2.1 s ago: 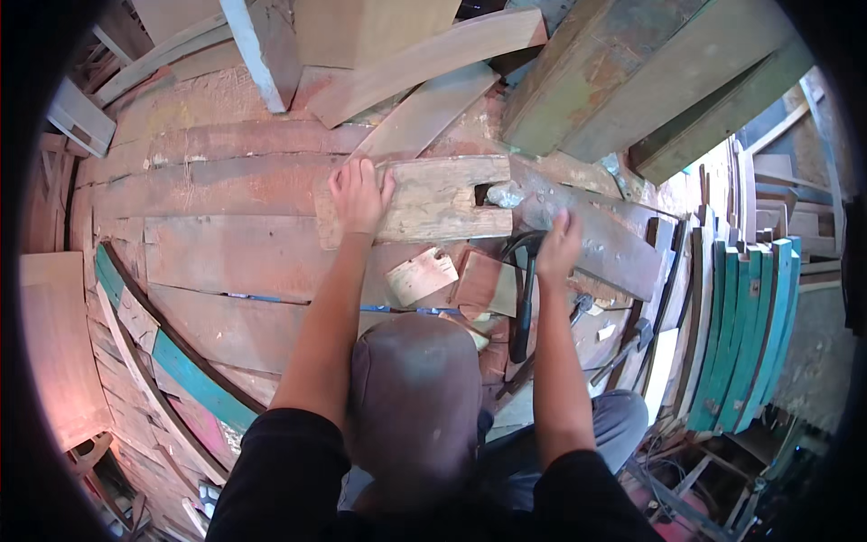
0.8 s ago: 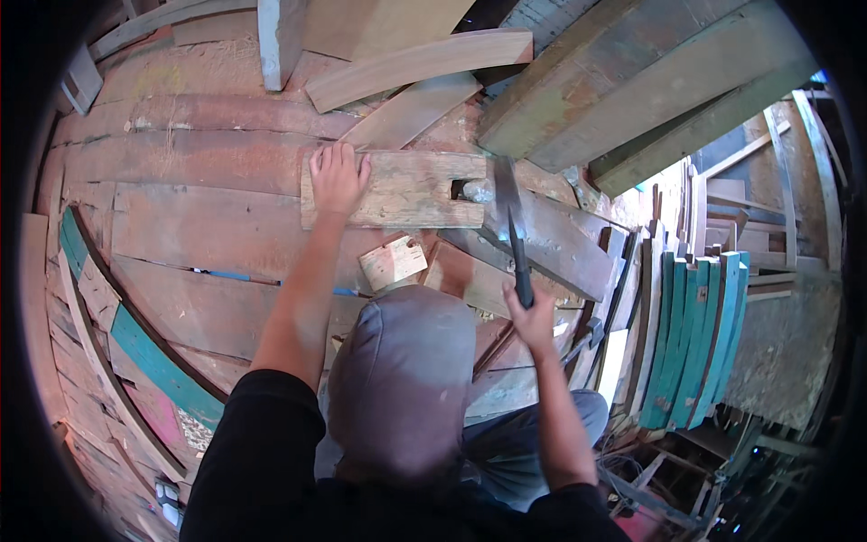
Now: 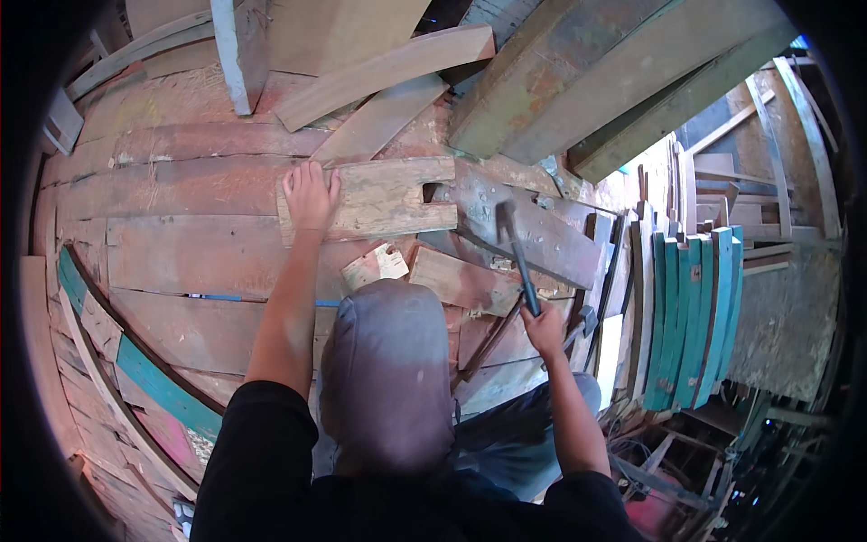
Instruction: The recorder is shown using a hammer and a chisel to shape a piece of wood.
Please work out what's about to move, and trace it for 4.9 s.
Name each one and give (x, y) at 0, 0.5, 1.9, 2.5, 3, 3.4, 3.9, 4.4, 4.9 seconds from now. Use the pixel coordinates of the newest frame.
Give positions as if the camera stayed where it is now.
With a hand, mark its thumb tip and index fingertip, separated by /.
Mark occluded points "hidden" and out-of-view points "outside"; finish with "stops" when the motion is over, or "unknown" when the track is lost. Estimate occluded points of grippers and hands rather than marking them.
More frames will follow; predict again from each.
pale notched wooden board: (370, 199) (371, 197) (371, 200) (372, 196) (363, 201) (322, 188) (326, 183) (337, 193) (382, 196)
black-handled claw hammer: (519, 257) (478, 295) stops
small grey lump: (545, 202) (545, 202) (545, 202) (545, 202) (548, 198) (760, 327) hidden hidden hidden
left hand: (335, 172)/(319, 170) (332, 171)/(317, 169) (322, 174)/(310, 170) (321, 174)/(309, 166) (318, 178)/(308, 172) (291, 168)/(277, 163) (295, 139)/(282, 123) (303, 163)/(289, 149) (347, 169)/(334, 158)
right hand: (525, 305)/(532, 312) (511, 312)/(517, 302) (468, 211)/(484, 174) (537, 240)/(558, 216) (538, 199)/(549, 192) (739, 336)/(750, 323) (692, 264)/(691, 240) (541, 255)/(539, 234) (554, 234)/(569, 227)

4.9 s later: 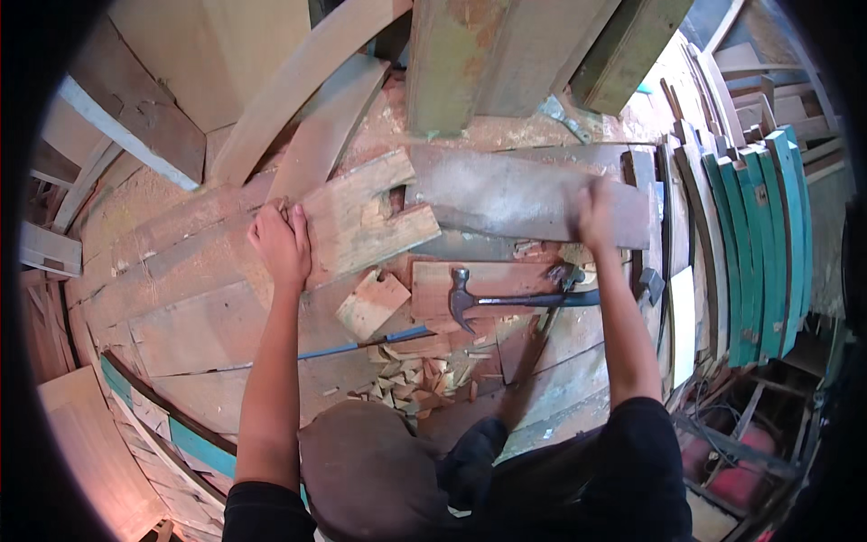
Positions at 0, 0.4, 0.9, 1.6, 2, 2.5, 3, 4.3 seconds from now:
pale notched wooden board: (349, 221) (333, 224) (343, 228) (346, 224) (338, 226) (343, 225) (337, 224) (301, 264)
left hand: (298, 209)/(283, 202) (288, 214)/(272, 207) (293, 212)/(280, 207) (298, 211)/(283, 205) (288, 217)/(274, 211) (293, 212)/(278, 203) (324, 244)/(279, 211) (443, 230)/(469, 164)
right hand: (576, 192)/(594, 176) (434, 221)/(442, 177) (442, 241)/(424, 191) (546, 181)/(571, 160) (430, 222)/(425, 185) (469, 180)/(504, 163) (650, 226)/(661, 215) (570, 245)/(557, 170)

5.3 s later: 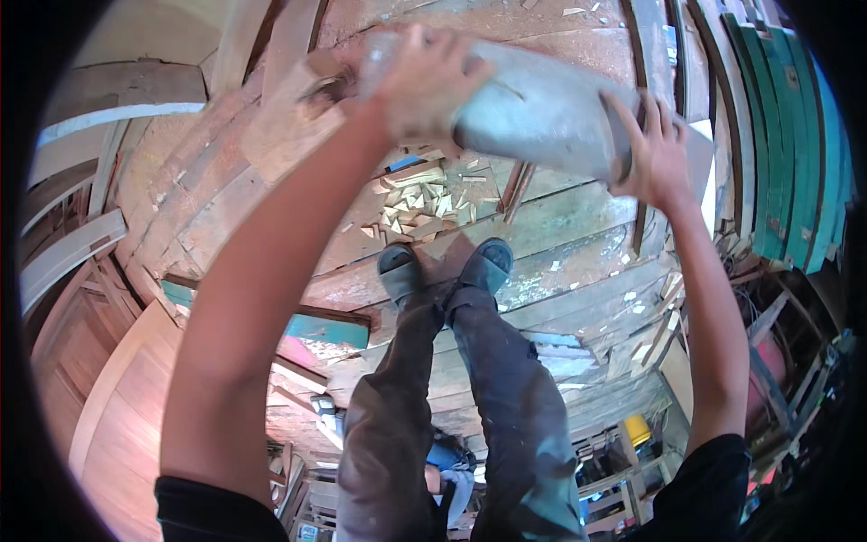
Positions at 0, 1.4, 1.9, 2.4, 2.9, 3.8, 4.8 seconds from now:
grey-brown wooden plank: (535, 111) (543, 301) (532, 246) (522, 249) stops
bent rusty nail: (508, 89) hidden (438, 241) hidden hidden hidden hidden
left hand: (445, 140)/(484, 69) (466, 339)/(478, 292) (428, 281)/(435, 241) (358, 398)/(346, 403) (333, 487)/(322, 491) (541, 531)/(533, 524) (464, 177)/(453, 169)
right hand: (623, 179)/(608, 92) (575, 313)/(559, 279) (539, 259)/(514, 228) (577, 414)/(587, 397) (630, 482)/(629, 474) (619, 474)/(628, 466) (678, 141)/(679, 132)

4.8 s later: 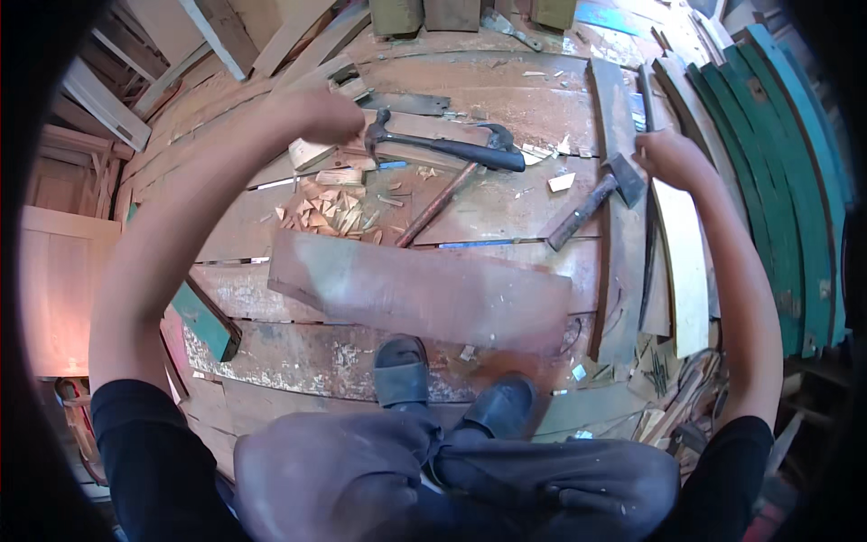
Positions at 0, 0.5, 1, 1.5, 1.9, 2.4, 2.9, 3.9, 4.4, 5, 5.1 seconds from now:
bent rusty nail: hidden hidden hidden hidden (417, 489) (514, 296) (511, 323) (623, 285) stops
curved piece of wire: hidden hidden hidden hidden hidden hidden (575, 332) (575, 332) (574, 328) (603, 335) (600, 349)
left hand: (357, 145)/(355, 144) (188, 143)/(201, 146) (93, 379)/(97, 372) unknown
right hand: (633, 165)/(635, 160) (668, 461)/(671, 442) (686, 489)/(698, 472) (710, 517)/(720, 503) (679, 513)/(679, 504) (625, 429)/(627, 417) (612, 342)/(610, 335) (616, 296)/(624, 296) (595, 311)/(599, 311) (594, 329)/(609, 327) (596, 340)/(609, 339)

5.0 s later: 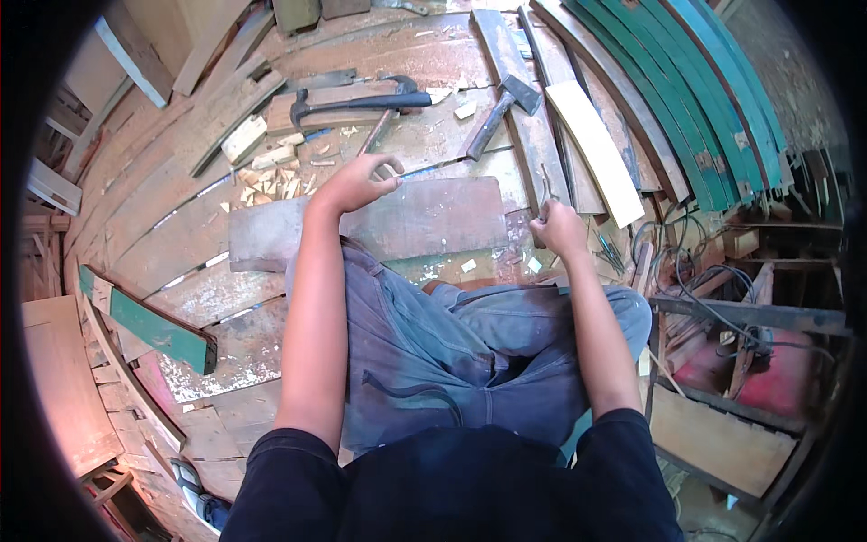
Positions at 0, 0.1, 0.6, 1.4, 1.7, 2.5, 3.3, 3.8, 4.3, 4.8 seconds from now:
black-handled claw hammer: (358, 104) (358, 104) (358, 104) (358, 104) (358, 104) (358, 104) (375, 94) (523, 234) (526, 252) (511, 229)
curved piece of wire: (540, 217) (541, 225) (537, 247) (532, 241) (536, 243) (413, 171) (323, 142) (443, 180) (435, 205) (429, 224)
left hand: (397, 183)/(397, 173) (396, 184)/(398, 175) (545, 415)/(554, 404) outside outside (418, 158)/(412, 152) (344, 159)/(363, 157) (445, 181)/(450, 185) (411, 222)/(413, 215) (371, 157)/(362, 134)
right hand: (533, 223)/(546, 219) (538, 229)/(550, 226) (533, 224)/(543, 230) (537, 224)/(547, 229) (531, 228)/(537, 234) (431, 173)/(425, 166) (416, 118)/(433, 116) (526, 233)/(530, 250) (507, 241)/(510, 250) (494, 249)/(504, 244)

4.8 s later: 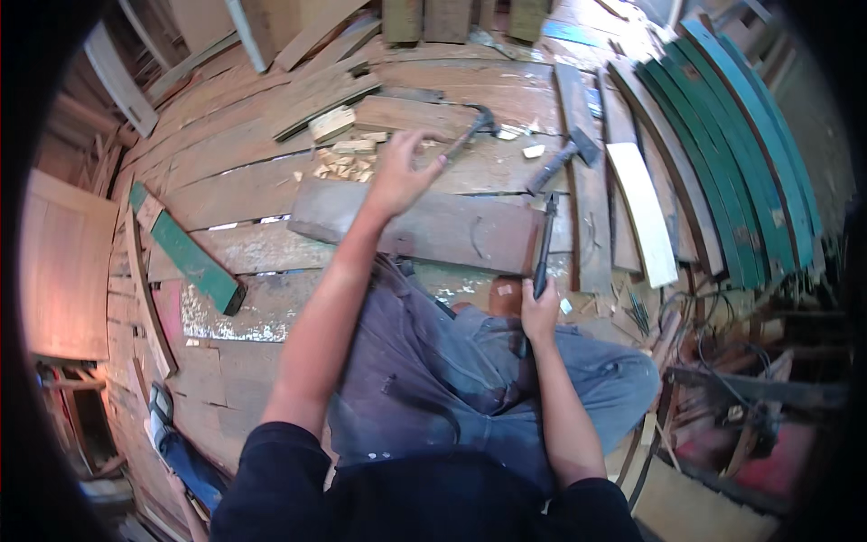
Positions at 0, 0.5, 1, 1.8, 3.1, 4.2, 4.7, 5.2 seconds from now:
grey-brown wooden plank: (417, 226) (410, 236) (402, 243) (409, 245) (407, 241) (408, 244) (405, 240) (396, 236)
black-handled claw hammer: (545, 253) (466, 216) (381, 187) stops
bunch of wood chips: (345, 163) (345, 163) (335, 179) (356, 188) (392, 176) (588, 22) hidden hidden
left hand: (439, 163)/(436, 143) (320, 188)/(316, 185) (327, 190)/(318, 189) (323, 195)/(315, 193) (322, 190)/(316, 187) (321, 190)/(315, 184) stops
right hand: (526, 280)/(536, 278) (512, 243)/(524, 226) (365, 180)/(328, 165) (356, 187)/(339, 197) (423, 172)/(391, 159) (581, 55)/(577, 17) (369, 143)/(364, 133) (381, 150)/(372, 141)

